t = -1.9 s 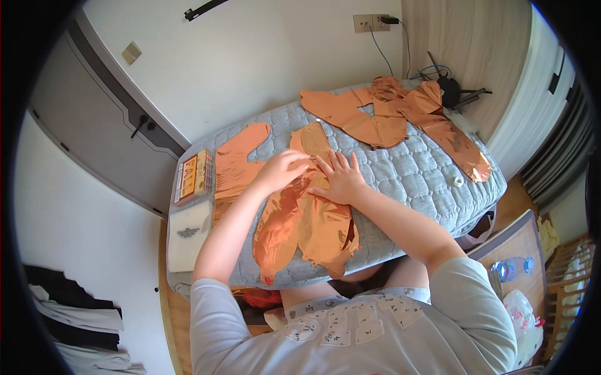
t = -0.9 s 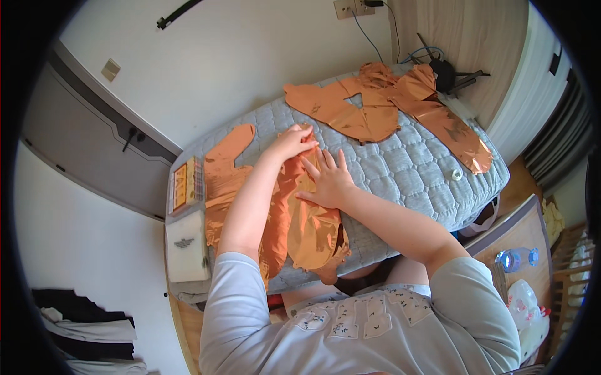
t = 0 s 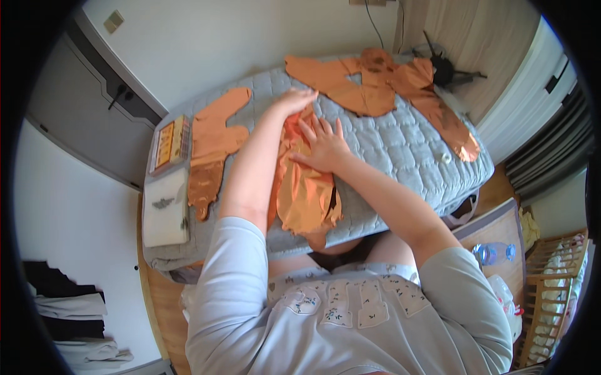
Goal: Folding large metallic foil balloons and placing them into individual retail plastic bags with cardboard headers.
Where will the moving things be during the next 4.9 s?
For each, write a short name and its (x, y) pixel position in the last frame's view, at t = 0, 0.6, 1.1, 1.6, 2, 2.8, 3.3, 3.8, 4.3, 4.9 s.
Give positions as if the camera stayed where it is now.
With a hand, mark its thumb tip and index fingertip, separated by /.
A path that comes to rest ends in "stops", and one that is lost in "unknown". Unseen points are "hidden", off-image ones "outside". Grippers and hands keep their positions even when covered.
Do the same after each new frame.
copper foil letter A balloon: (302, 171) (292, 170) (292, 167) (288, 171) (290, 172) (288, 173) (291, 169) stops
left hand: (318, 94)/(313, 89) (326, 195)/(333, 184) (327, 195)/(334, 182) (333, 225)/(347, 199) (275, 220)/(291, 206) (317, 211)/(325, 203) (313, 214)/(309, 170) (311, 215)/(306, 160) (310, 216)/(300, 163) (271, 224)/(241, 201)
right hand: (292, 157)/(305, 120) (292, 155)/(305, 118) (292, 149)/(305, 116) (293, 150)/(306, 116) (294, 151)/(307, 117) (297, 145)/(307, 115) (297, 144)/(307, 116) (295, 146)/(306, 116) (291, 152)/(305, 117) unknown

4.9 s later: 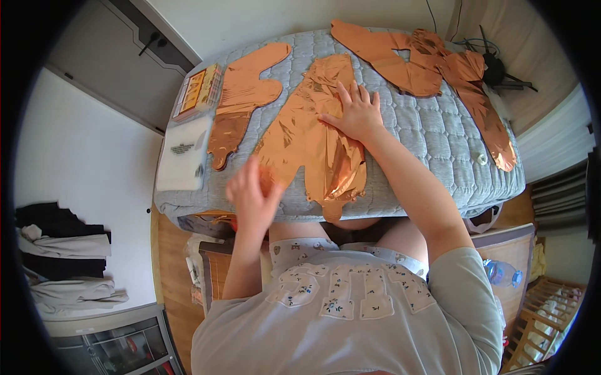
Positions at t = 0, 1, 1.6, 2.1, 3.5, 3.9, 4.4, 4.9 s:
copper foil letter A balloon: (319, 133) (334, 131) (339, 132) (345, 132) (336, 132) stops
left hand: (287, 187)/(260, 157) (356, 181)/(351, 138) (325, 137)/(319, 96) (328, 139)/(326, 102) (322, 115)/(321, 89) (314, 113)/(319, 85) (329, 119)/(326, 88) (331, 128)/(336, 102)

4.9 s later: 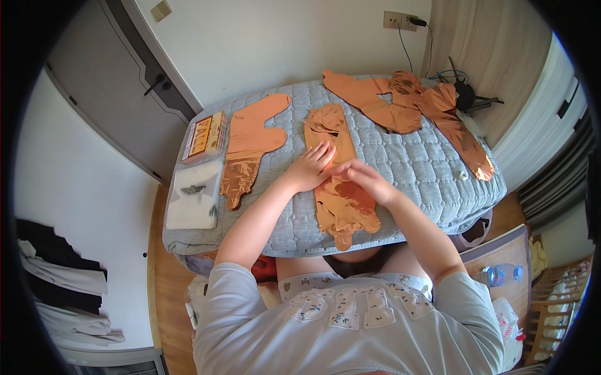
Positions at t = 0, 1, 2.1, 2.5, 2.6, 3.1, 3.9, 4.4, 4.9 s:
left hand: (330, 170)/(332, 147) (338, 186)/(333, 149) unknown
right hand: (343, 178)/(333, 173) (377, 191)/(363, 177) (358, 204)/(349, 203) (351, 206)/(347, 198) (350, 210)/(345, 202) (350, 207)/(344, 200) (353, 205)/(344, 165) (358, 217)/(345, 177) (363, 185)/(353, 171)

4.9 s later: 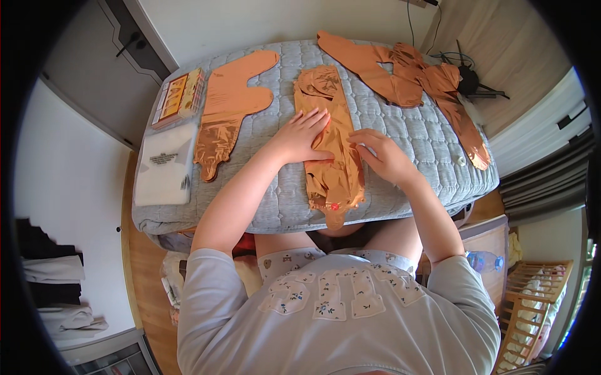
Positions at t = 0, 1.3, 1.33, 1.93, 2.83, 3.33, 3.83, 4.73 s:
copper foil letter A balloon: (330, 142) (332, 163) (332, 164) (331, 167) (331, 159) (330, 140) (330, 153) (329, 143)
left hand: (331, 161)/(326, 114) (324, 165)/(320, 122) (321, 181)/(322, 132) (306, 226)/(331, 187) (316, 196)/(325, 184) (315, 180)/(302, 153) (314, 204)/(318, 182) (313, 190)/(302, 162)
right hand: (358, 157)/(349, 141) (357, 205)/(341, 195) (357, 206)/(342, 196) (357, 205)/(347, 184) (355, 192)/(348, 181) (342, 166)/(347, 166) (353, 203)/(351, 193) (342, 171)/(344, 169)

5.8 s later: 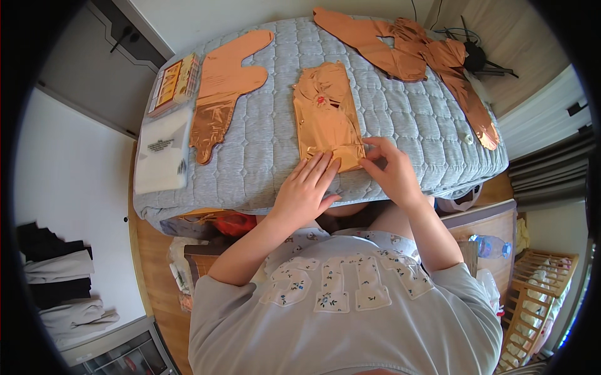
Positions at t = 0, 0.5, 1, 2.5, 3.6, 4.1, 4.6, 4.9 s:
left hand: (337, 199)/(336, 162) (337, 203)/(344, 168) (335, 202)/(333, 169) (342, 160)/(336, 137) (348, 164)/(341, 128) (350, 165)/(342, 128) (339, 152)/(326, 113) (317, 176)/(304, 122)
right hand: (362, 162)/(365, 142) (363, 167)/(367, 149) (364, 187)/(353, 168) (373, 178)/(363, 159) (382, 181)/(369, 167) (373, 189)/(362, 168) (364, 175)/(363, 163) (357, 181)/(359, 136)

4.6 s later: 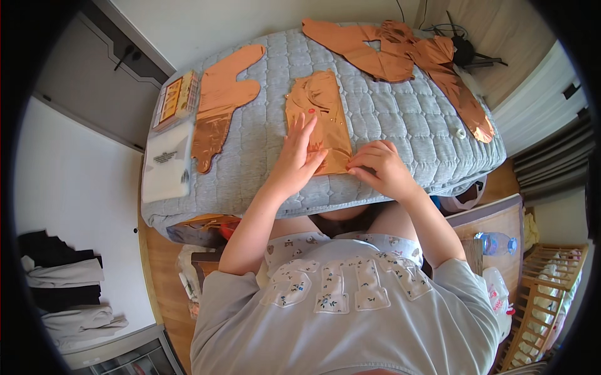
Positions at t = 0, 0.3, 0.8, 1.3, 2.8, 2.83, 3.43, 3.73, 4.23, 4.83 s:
copper foil letter A balloon: (318, 123) (319, 125) (323, 142) (325, 146) (319, 124) (319, 124) (324, 130) (325, 149) (325, 149) (323, 121)
left hand: (329, 156)/(315, 120) (311, 180)/(295, 129) (311, 203)/(302, 149) (302, 183)/(307, 153) (302, 149)/(293, 133) (301, 148)/(291, 129) (301, 163)/(300, 134) (299, 172)/(309, 157) (300, 172)/(310, 154) (307, 142)/(299, 122)
right hand: (354, 177)/(353, 166) (348, 183)/(347, 139) (354, 195)/(348, 148) (356, 176)/(345, 154) (337, 134)/(345, 129) (337, 133)/(347, 127) (351, 159)/(349, 150) (354, 174)/(346, 161) (351, 170)/(340, 159) (340, 134)/(349, 131)

